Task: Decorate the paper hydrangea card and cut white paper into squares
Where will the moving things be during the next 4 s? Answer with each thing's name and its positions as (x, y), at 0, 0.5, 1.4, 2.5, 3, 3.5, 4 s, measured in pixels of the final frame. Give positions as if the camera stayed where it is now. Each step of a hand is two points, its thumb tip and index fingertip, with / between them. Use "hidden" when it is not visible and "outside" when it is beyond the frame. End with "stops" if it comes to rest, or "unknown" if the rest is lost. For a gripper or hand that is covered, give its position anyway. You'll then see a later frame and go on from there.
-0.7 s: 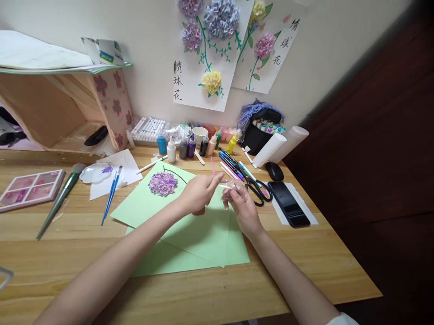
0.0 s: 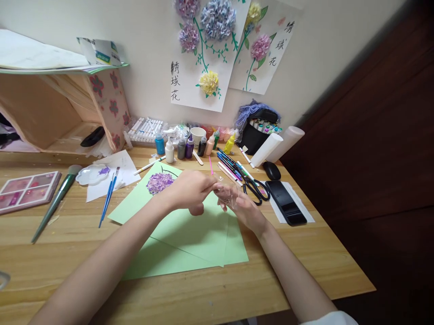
clear plastic clay wrapper: (227, 191) (236, 185) (228, 177) (219, 171) (211, 170) stops
brown clay piece: (223, 196) (230, 188) (232, 189) (245, 181) (205, 210) hidden hidden
left hand: (218, 185)/(207, 196) (218, 176)/(201, 187) (219, 177)/(204, 189) (214, 164)/(207, 173) (206, 210)/(216, 214) (188, 218)/(192, 222) (191, 227)/(192, 228)
right hand: (235, 198)/(218, 189) (234, 192)/(232, 191) (237, 192)/(238, 192) (250, 177)/(244, 181) (209, 211)/(202, 200) (188, 226)/(180, 214) (194, 228)/(184, 226)

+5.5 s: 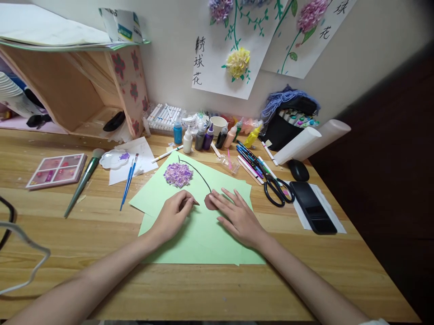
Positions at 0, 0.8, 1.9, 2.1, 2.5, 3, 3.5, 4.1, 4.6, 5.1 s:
left hand: (193, 198)/(195, 205) (205, 210)/(209, 215) (192, 196)/(197, 202) (193, 196)/(197, 202) (200, 202)/(206, 205) (211, 218)/(211, 213) (195, 200)/(203, 197) (207, 213)/(211, 198) (215, 212)/(213, 194) (205, 203)/(207, 184)
right hand: (218, 217)/(209, 197) (208, 218)/(199, 209) (213, 210)/(204, 198) (213, 208)/(205, 193) (212, 211)/(204, 193) (209, 219)/(201, 217) (220, 194)/(216, 189) (214, 207)/(210, 192) (221, 207)/(212, 194) (218, 212)/(209, 195)

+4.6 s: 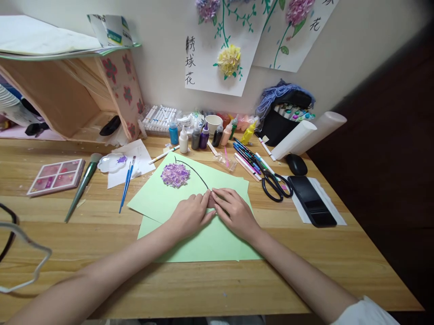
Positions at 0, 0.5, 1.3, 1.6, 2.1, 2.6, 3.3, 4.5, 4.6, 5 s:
left hand: (212, 211)/(210, 193) (202, 202)/(204, 184) (200, 201)/(202, 187) (200, 201)/(202, 187) (201, 201)/(203, 188) (201, 212)/(209, 196) (198, 211)/(202, 197) (199, 209)/(203, 191) (199, 204)/(204, 188) (212, 217)/(216, 200)
right hand: (218, 205)/(209, 193) (216, 211)/(207, 195) (212, 222)/(202, 201) (211, 220)/(204, 196) (217, 217)/(209, 196) (223, 217)/(210, 201) (212, 216)/(211, 186) (220, 217)/(207, 202) (219, 214)/(209, 198) (212, 219)/(204, 215)

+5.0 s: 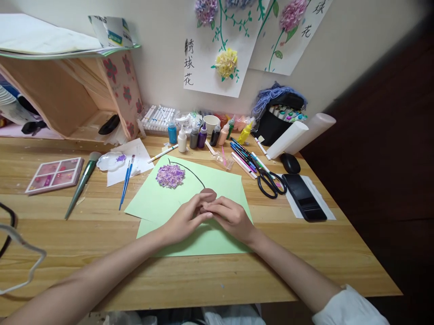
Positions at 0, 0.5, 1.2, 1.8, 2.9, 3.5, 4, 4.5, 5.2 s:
left hand: (211, 213)/(214, 196) (192, 191)/(198, 193) (204, 212)/(210, 197) (203, 212)/(210, 191) (203, 213)/(209, 190) (203, 213)/(209, 190) (203, 213)/(208, 189) (197, 203)/(200, 182) (200, 202)/(203, 187)
right hand: (210, 215)/(203, 210) (223, 196)/(219, 194) (226, 214)/(215, 200) (215, 219)/(218, 189) (214, 216)/(208, 195) (213, 215)/(215, 187) (213, 215)/(209, 191) (212, 207)/(199, 194) (206, 209)/(198, 197)

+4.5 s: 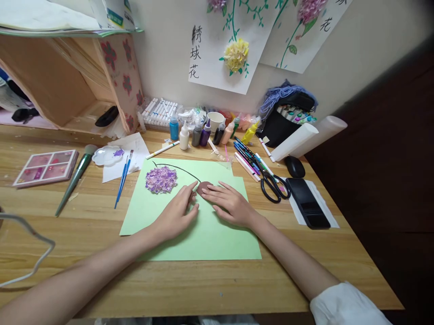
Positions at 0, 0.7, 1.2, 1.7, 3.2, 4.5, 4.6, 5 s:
brown clay piece: (205, 189) (206, 193) (206, 193) (207, 194) (207, 195) (213, 194) stops
left hand: (197, 204)/(201, 183) (201, 204)/(205, 188) (192, 194)/(200, 191) (198, 205)/(206, 195) (195, 204)/(200, 184) (203, 203)/(213, 199) (202, 203)/(213, 200) (205, 199)/(208, 199)
right hand: (213, 209)/(200, 194) (207, 212)/(199, 199) (219, 196)/(214, 195) (211, 207)/(207, 205) (212, 218)/(201, 205) (214, 206)/(210, 205) stops

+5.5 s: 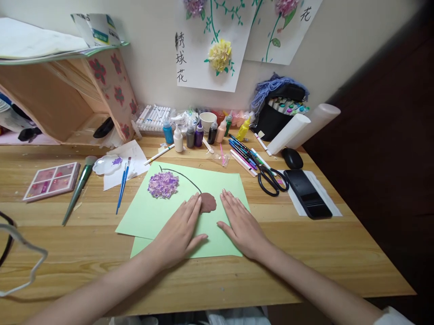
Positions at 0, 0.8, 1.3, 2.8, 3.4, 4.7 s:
left hand: (206, 235)/(205, 200) (193, 221)/(196, 198) (192, 223)/(196, 200) (202, 237)/(205, 203) (203, 255)/(209, 207) (206, 232)/(210, 197)
right hand: (219, 221)/(220, 194) (207, 231)/(192, 212) (209, 229)/(194, 215) (216, 229)/(204, 208) (215, 223)/(207, 198) (213, 226)/(200, 205)

